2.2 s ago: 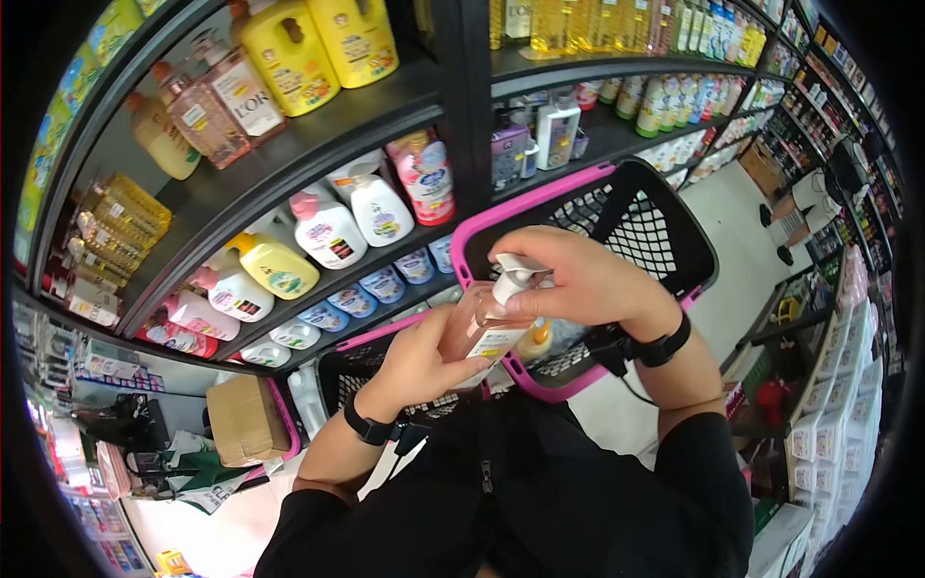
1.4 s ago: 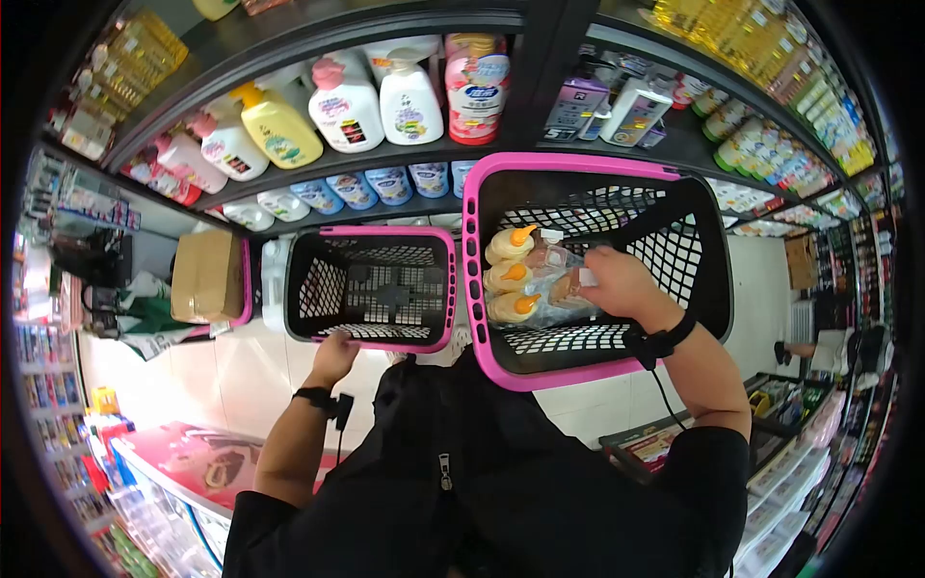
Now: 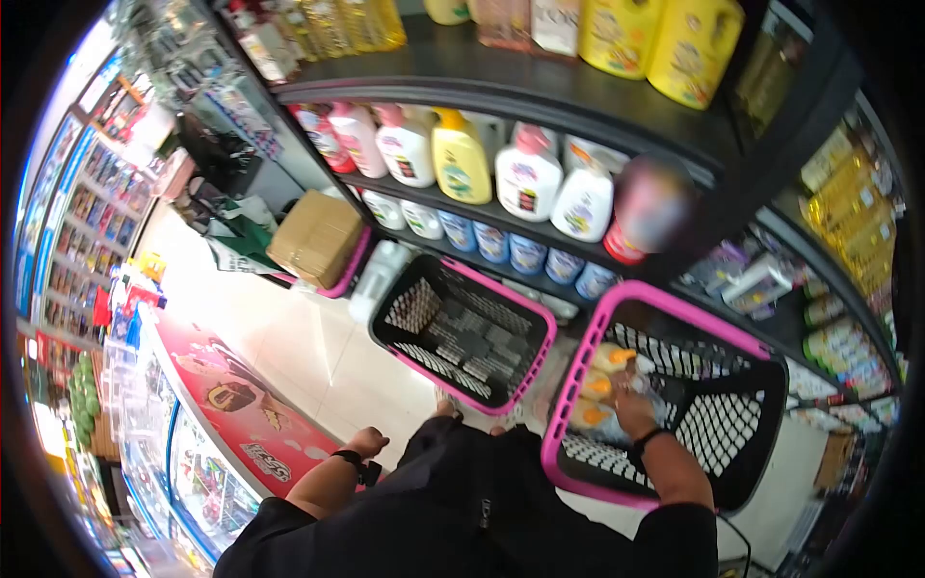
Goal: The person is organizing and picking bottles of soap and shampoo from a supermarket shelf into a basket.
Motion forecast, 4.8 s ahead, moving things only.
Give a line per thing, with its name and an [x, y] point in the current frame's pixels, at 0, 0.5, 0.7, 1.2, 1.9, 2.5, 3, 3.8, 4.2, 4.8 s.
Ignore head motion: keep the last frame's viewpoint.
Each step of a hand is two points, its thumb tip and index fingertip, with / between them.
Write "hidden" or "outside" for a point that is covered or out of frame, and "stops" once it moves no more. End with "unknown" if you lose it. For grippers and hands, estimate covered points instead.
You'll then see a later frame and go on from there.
clear pink L'Oreal pump bottle: [266, 48] [266, 48] [266, 48] [265, 47] [274, 47] [269, 74] [400, 279] [566, 428] [627, 445] [627, 437]
left hand: [386, 439]/[379, 449] [358, 336]/[352, 342] [316, 226]/[312, 224] [256, 39]/[229, 39] [267, 30]/[238, 39] [252, 61]/[232, 59] [390, 291]/[399, 235] [519, 451]/[551, 386] [581, 464]/[620, 405] [400, 446]/[389, 444]
right hand: [619, 403]/[620, 390] [649, 412]/[662, 398] [648, 419]/[666, 406] [580, 449]/[597, 446] [579, 450]/[588, 451] [585, 452]/[597, 449] [369, 328]/[416, 285] [596, 477]/[644, 431] [659, 483]/[692, 464] [637, 446]/[652, 433]

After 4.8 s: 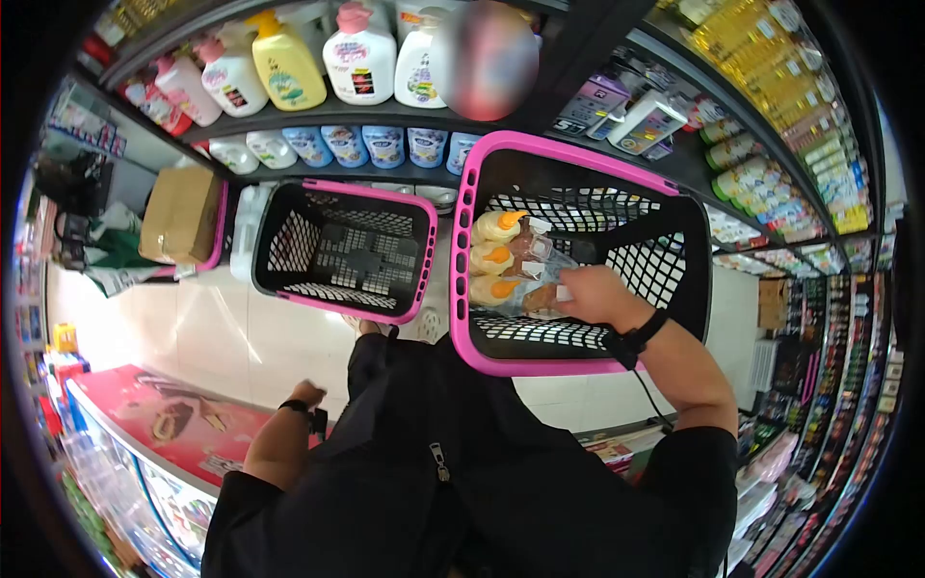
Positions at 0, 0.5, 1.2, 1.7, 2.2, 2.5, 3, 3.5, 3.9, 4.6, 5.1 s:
clear pink L'Oreal pump bottle: [545, 301] [525, 297] [519, 295] [524, 290] [530, 289] [523, 290] [503, 291] stops
left hand: [325, 390]/[315, 393] [329, 399]/[320, 397] [312, 398]/[303, 397] [319, 398]/[314, 406] [321, 386]/[316, 392] [298, 355]/[292, 363] [272, 337]/[272, 336] [266, 302]/[264, 308] [231, 267]/[227, 275] [139, 82]/[128, 84] [143, 75]/[138, 79]
right hand: [560, 306]/[572, 289] [534, 306]/[538, 291] [526, 293]/[524, 284] [525, 295]/[527, 287] [539, 298]/[538, 281] [552, 277]/[559, 260] [498, 315]/[529, 290] [455, 314]/[464, 314] [473, 317]/[484, 317] [468, 318]/[476, 324] [469, 316]/[477, 321]

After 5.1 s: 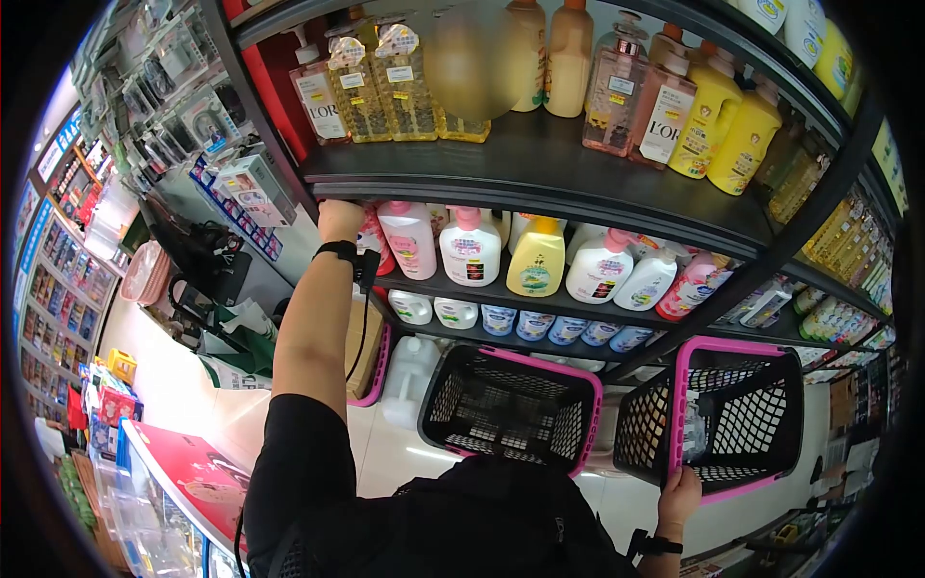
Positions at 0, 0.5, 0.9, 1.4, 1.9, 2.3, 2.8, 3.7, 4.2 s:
pink and red bottle with gold pump: [374, 241] [370, 243] [368, 243] [369, 244] [367, 247] [372, 293] [541, 412] [742, 429] [762, 447]
left hand: [360, 199]/[345, 197] [366, 204]/[356, 196] [353, 206]/[344, 211] [358, 210]/[344, 212] [354, 228]/[340, 225] [367, 266]/[352, 256] [553, 412]/[550, 387] [736, 486]/[732, 405] [730, 482]/[746, 429]
right hand: [680, 469]/[681, 472] [679, 471]/[681, 473] [679, 469]/[682, 471] [680, 470]/[682, 470] [680, 469]/[681, 471] [683, 463]/[697, 454] [534, 463]/[583, 403] [768, 462]/[786, 386] [801, 430]/[803, 425]

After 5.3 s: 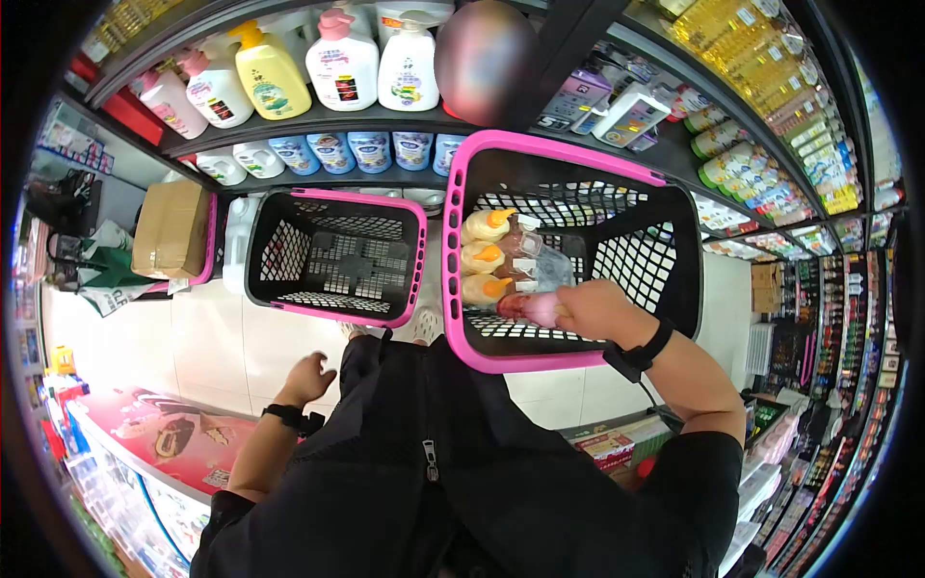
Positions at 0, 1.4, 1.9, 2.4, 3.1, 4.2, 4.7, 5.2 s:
pink and red bottle with gold pump: [538, 308] [515, 301] [512, 297] [513, 302] hidden hidden hidden [521, 304]
pale pink bottle with pink pump: [172, 104] [172, 104] [172, 104] [172, 104] [172, 103] [153, 151] [245, 242] [385, 256]
left hand: [334, 373]/[324, 360] [314, 394]/[311, 398] [319, 400]/[317, 412] [306, 382]/[303, 390] [156, 113]/[136, 98] [138, 151]/[132, 131] [193, 228]/[224, 172] [373, 331]/[388, 221]
right hand: [561, 321]/[570, 305] [534, 311]/[534, 299] [516, 315]/[511, 292] [518, 313]/[528, 296] [530, 306]/[539, 294] [512, 326]/[514, 326] [221, 284]/[247, 194] [372, 299]/[412, 214]

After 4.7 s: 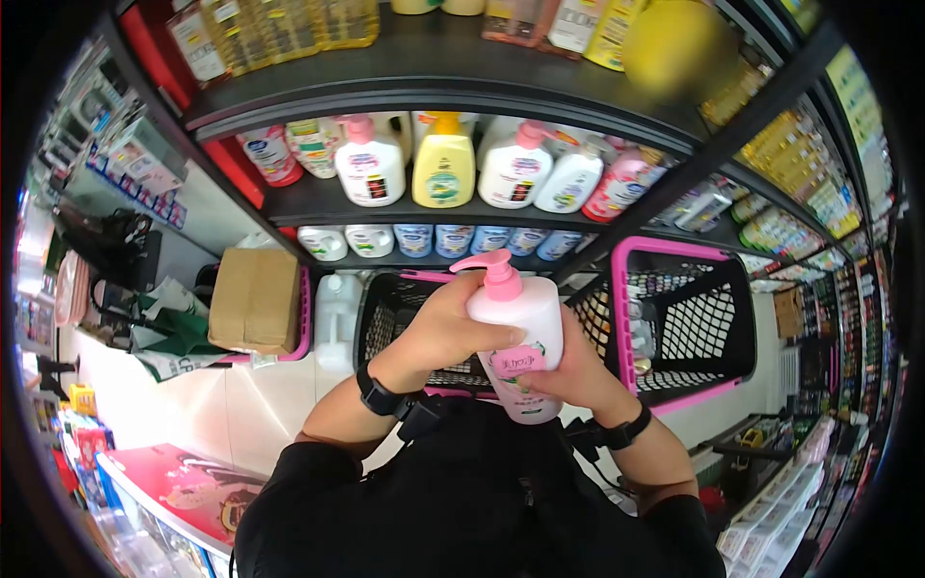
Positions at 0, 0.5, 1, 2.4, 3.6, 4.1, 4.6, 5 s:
pale pink bottle with pink pump: [517, 341] [643, 346] [727, 374] [658, 353] [655, 360] stops
left hand: [517, 335]/[508, 277] [662, 391]/[653, 323] [723, 409]/[727, 355] [490, 508]/[478, 505] [456, 480]/[449, 493] [371, 227]/[341, 210] [375, 178]/[355, 136] [378, 183]/[362, 145]
right hand: [520, 381]/[533, 300] [668, 372]/[674, 319] [767, 363]/[767, 342] [665, 355]/[665, 342] [664, 374]/[664, 359] [698, 357]/[701, 343] [693, 399]/[693, 400] [695, 392]/[694, 395]

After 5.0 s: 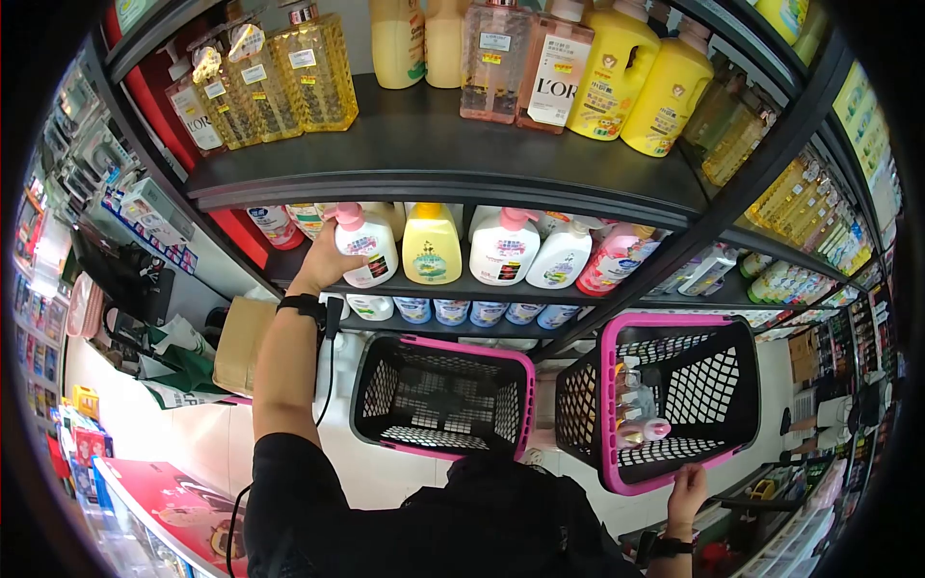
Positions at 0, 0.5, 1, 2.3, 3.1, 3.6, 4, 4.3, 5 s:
white bottle with pink pump: [366, 247] [357, 250] [364, 344] [728, 447] [683, 397] [648, 408] [643, 407] [643, 408] [656, 417]
left hand: [366, 262]/[352, 222] [363, 249]/[338, 226] [337, 350]/[340, 332] [735, 461]/[730, 413] [579, 509]/[559, 499] outside [522, 558]/[507, 557] outside [434, 365]/[416, 358]
right hand: [684, 469]/[682, 472] [682, 465]/[681, 468] [665, 446]/[666, 443] [764, 421]/[758, 398] [695, 397]/[698, 379] [660, 409]/[659, 391] [656, 412]/[653, 394] [656, 414]/[651, 395] [678, 420]/[680, 406]

